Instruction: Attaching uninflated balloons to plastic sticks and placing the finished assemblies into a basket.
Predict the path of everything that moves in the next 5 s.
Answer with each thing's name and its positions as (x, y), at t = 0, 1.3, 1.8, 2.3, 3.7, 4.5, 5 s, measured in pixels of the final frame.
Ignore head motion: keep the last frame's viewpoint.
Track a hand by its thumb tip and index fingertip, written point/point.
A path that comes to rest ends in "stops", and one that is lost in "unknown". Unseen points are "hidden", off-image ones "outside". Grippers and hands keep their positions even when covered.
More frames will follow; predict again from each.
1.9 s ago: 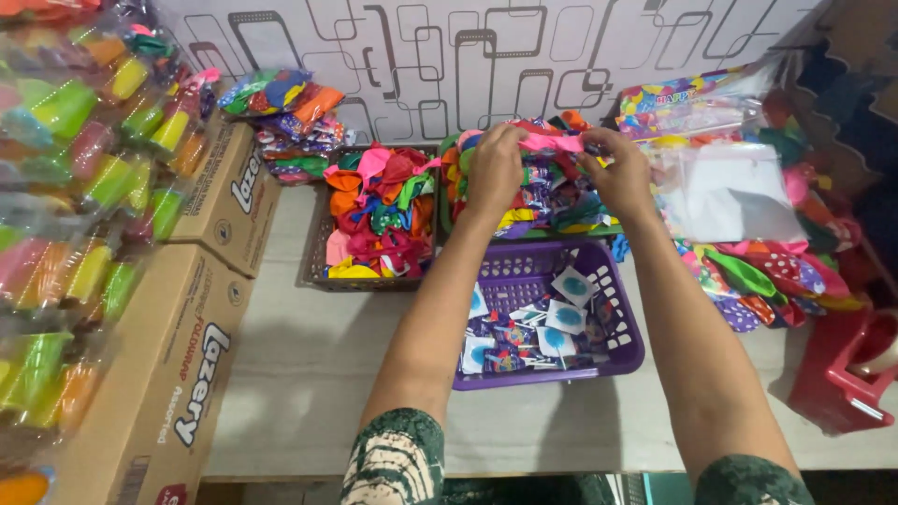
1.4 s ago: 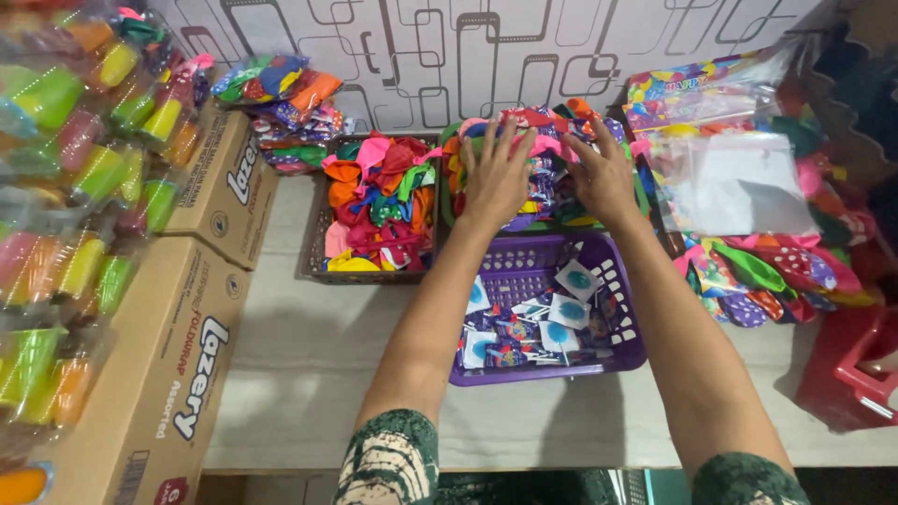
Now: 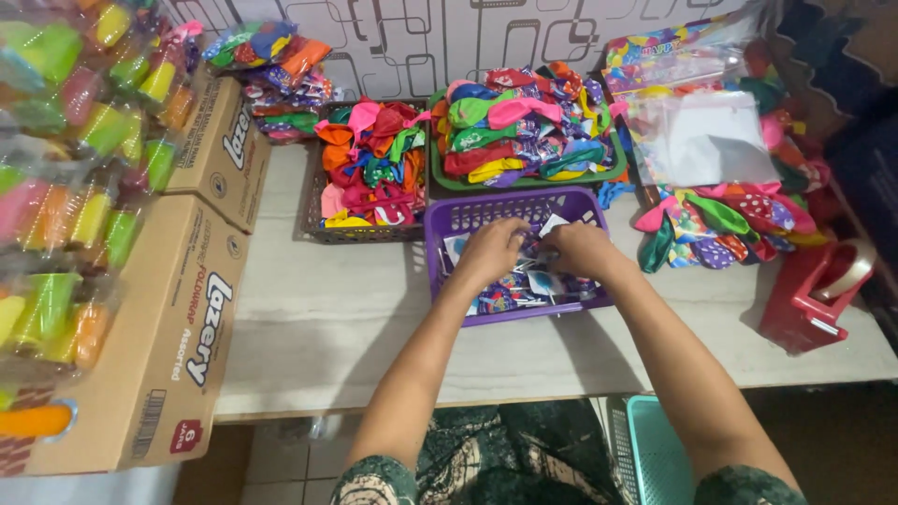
orange balloon: hidden hidden hidden hidden (477, 201) (461, 181) (490, 200)
white stick with purple wrapper: hidden (520, 214) (519, 212) (487, 201) (497, 198) (506, 231) (507, 229)
left hand: (519, 239)/(530, 227) (514, 219)/(515, 209) (508, 219)/(510, 212) (482, 214)/(482, 207) (470, 196)/(473, 193) (477, 187)/(473, 171) (510, 214)/(501, 187)
right hand: (551, 266)/(544, 252) (521, 225)/(526, 207) (517, 225)/(519, 218) (488, 210)/(489, 211) (502, 206)/(497, 206) (517, 243)/(510, 243) (507, 234)/(505, 231)

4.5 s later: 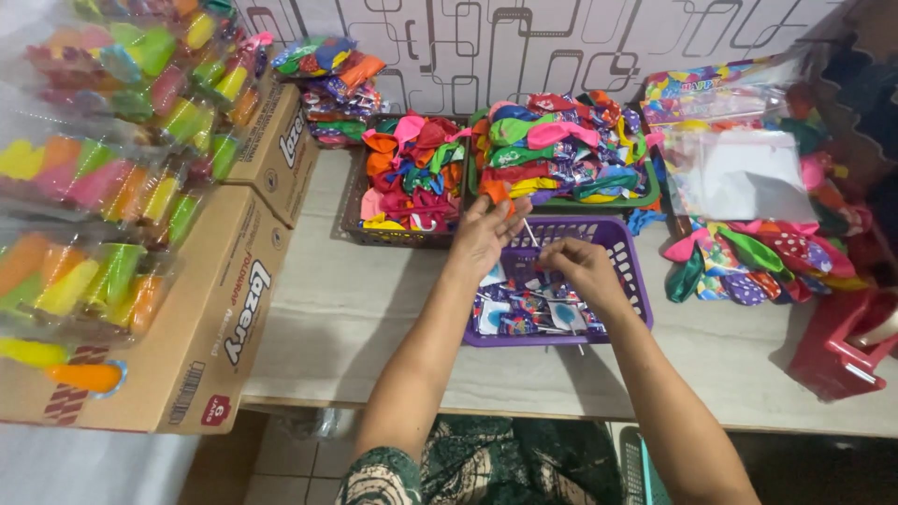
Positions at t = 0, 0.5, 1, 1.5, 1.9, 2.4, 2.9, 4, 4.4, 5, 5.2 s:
orange balloon: (495, 194) (522, 214) (523, 214) (531, 212) (540, 206) (566, 195) (552, 205) (542, 206) (527, 245) (539, 135) (535, 108)
white stick with purple wrapper: (536, 244) (536, 243) (537, 248) (542, 252) (546, 254) (555, 248) (543, 248) (549, 249) (548, 254) (581, 147) (573, 110)
left hand: (511, 200)/(508, 186) (541, 229)/(533, 203) (542, 236)/(532, 219) (532, 232)/(523, 225) (543, 238)/(543, 237) (547, 241)/(546, 239) (541, 245)/(539, 233) (548, 245)/(539, 228) (483, 185)/(505, 208) (526, 143)/(527, 129) (521, 117)/(523, 100)
right hand: (545, 257)/(539, 256) (536, 247)/(535, 245) (537, 251)/(540, 241) (536, 242)/(539, 231) (551, 244)/(554, 242) (560, 232)/(564, 233) (550, 239)/(550, 234) (547, 241)/(551, 231) (533, 262)/(534, 244) (580, 142)/(593, 136) (577, 111)/(583, 96)

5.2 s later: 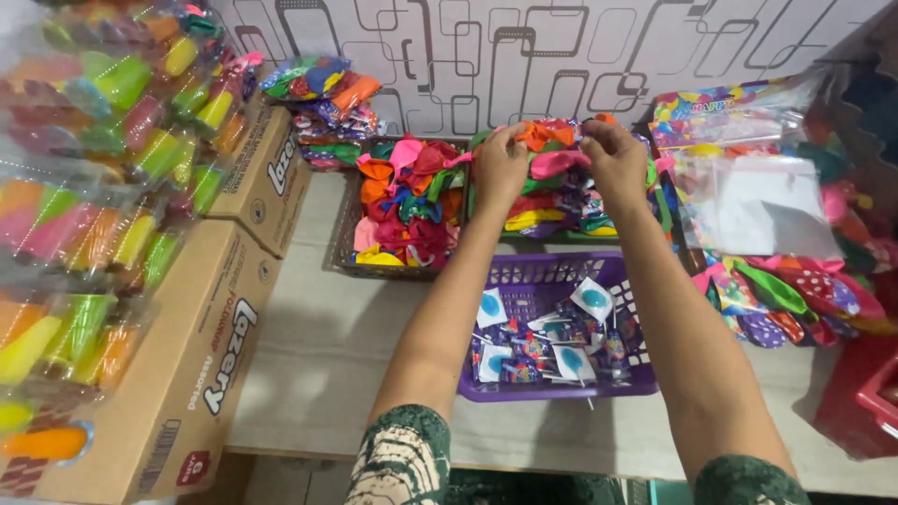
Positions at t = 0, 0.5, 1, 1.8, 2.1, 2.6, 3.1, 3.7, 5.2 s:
orange balloon: hidden hidden hidden hidden (462, 233) (483, 226) (520, 271) (536, 273) (519, 285)
white stick with purple wrapper: hidden hidden hidden hidden hidden hidden hidden (557, 269) (567, 307)
left hand: (523, 145)/(525, 127) (537, 170)/(535, 141) (457, 179)/(461, 162) (421, 192)/(420, 185) (460, 241)/(460, 230) (499, 249)/(499, 239) (511, 274)/(521, 262) (534, 254)/(536, 244) (529, 309)/(524, 277)
right hand: (583, 140)/(589, 124) (552, 158)/(557, 135) (558, 166)/(555, 150) (542, 250)/(533, 241) (569, 268)/(561, 258) (567, 277)/(558, 265) (555, 295)/(557, 285) (556, 270)/(558, 269) (569, 315)/(571, 299)

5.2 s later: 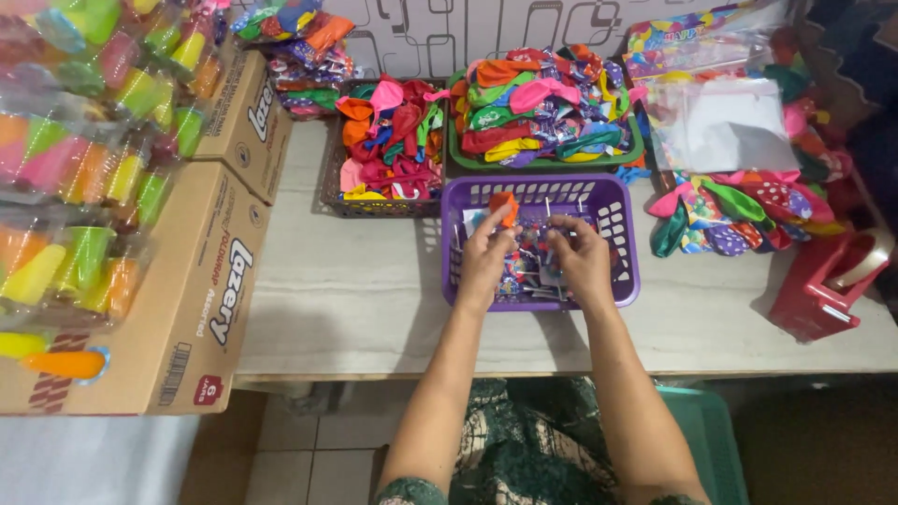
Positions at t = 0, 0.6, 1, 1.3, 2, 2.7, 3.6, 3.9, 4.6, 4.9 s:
orange balloon: (502, 209) (521, 243) (523, 258) (521, 243) (518, 212) (518, 218) (544, 209) (539, 210) (550, 200) (547, 183)
white stick with purple wrapper: (549, 229) (546, 244) (544, 255) (546, 258) (533, 249) (539, 249) (545, 252) (545, 259) (546, 258) (533, 244)
left hand: (512, 230)/(507, 202) (520, 243)/(519, 231) (538, 261)/(535, 247) (540, 261)/(540, 253) (513, 214)/(506, 196) (540, 237)/(519, 192) (542, 252)/(538, 241) (544, 252)/(541, 247) (535, 251)/(536, 254) (545, 249)/(528, 216)
right hand: (551, 235)/(551, 221) (551, 258)/(563, 228) (548, 267)/(553, 251) (549, 267)/(550, 257) (543, 264)/(542, 255) (536, 251)/(540, 241) (549, 250)/(552, 245) (544, 252)/(547, 252) (557, 242)/(556, 244) (543, 230)/(545, 229)

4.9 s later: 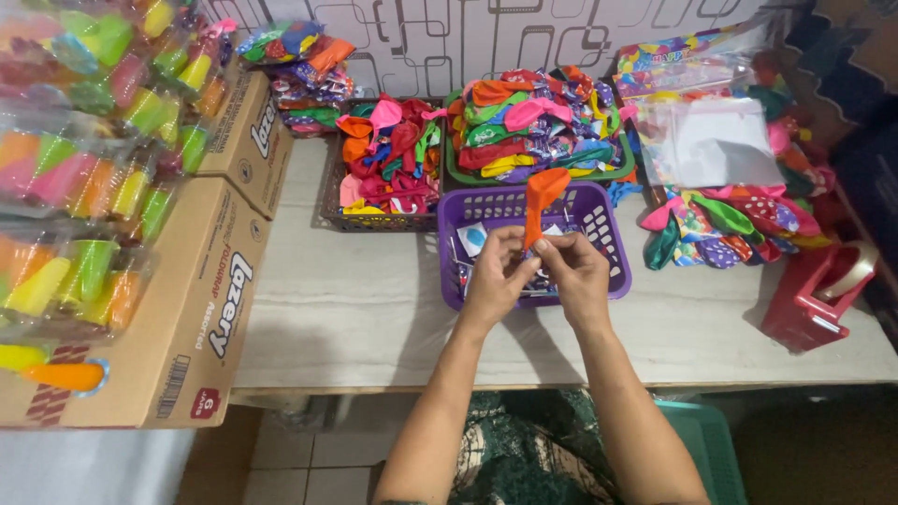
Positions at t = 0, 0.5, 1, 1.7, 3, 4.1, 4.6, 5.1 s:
orange balloon: (543, 198) (541, 199) (546, 183) (507, 211) (511, 93) (498, 99) stops
white stick with purple wrapper: (530, 257) (528, 247) (540, 249) (537, 255) (558, 93) hidden hidden hidden
left hand: (542, 262)/(525, 230) (526, 246)/(520, 232) (534, 234)/(528, 221) (479, 174)/(502, 196) (486, 99)/(490, 70) (473, 231)/(477, 218) (483, 208)/(488, 196) (515, 226)/(511, 217)
right hand: (539, 243)/(542, 242) (532, 234)/(528, 231) (552, 235)/(550, 235) (528, 252)/(528, 241) (577, 98)/(565, 86) (519, 259)/(516, 241) (535, 226)/(533, 220) (539, 225)/(540, 217)

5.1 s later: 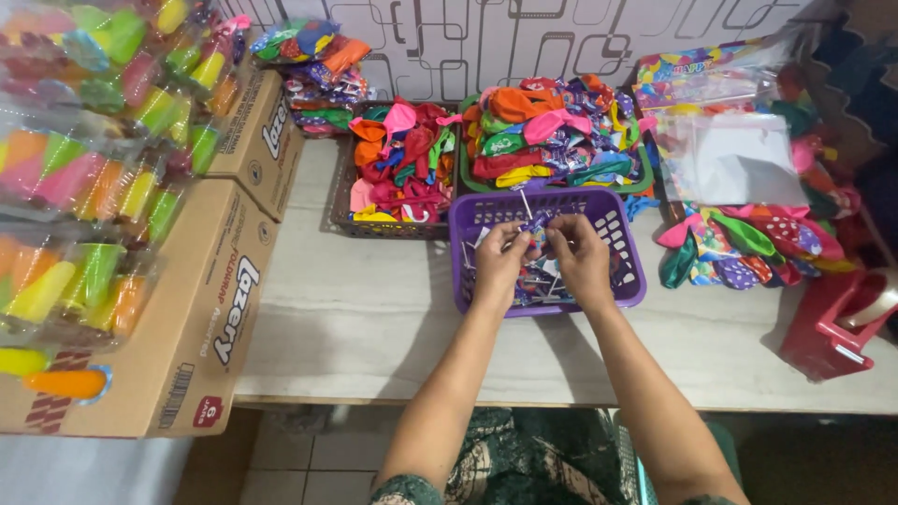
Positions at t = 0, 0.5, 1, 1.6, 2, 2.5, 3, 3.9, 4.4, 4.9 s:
white stick with purple wrapper: (532, 223) (538, 230) (509, 216) (448, 174) (454, 177) (491, 193) (513, 197) (520, 219) (534, 232) (540, 237)
red balloon: hidden hidden hidden hidden (421, 153) (475, 166) (492, 172) (504, 183) (522, 197) (542, 194)
left hand: (527, 234)/(523, 224) (526, 234)/(526, 226) (492, 224)/(493, 213) (413, 172)/(400, 160) (418, 146)/(412, 144) (475, 168)/(457, 150) (510, 191)/(479, 147) (512, 214)/(485, 171) (531, 224)/(528, 214) (533, 235)/(534, 236)
right hand: (552, 233)/(554, 226) (533, 243)/(537, 232) (510, 229)/(513, 221) (451, 179)/(452, 174) (460, 188)/(462, 183) (493, 205)/(497, 200) (509, 205)/(511, 201) (516, 222)/(520, 207) (540, 230)/(540, 223) (545, 227)/(547, 224)

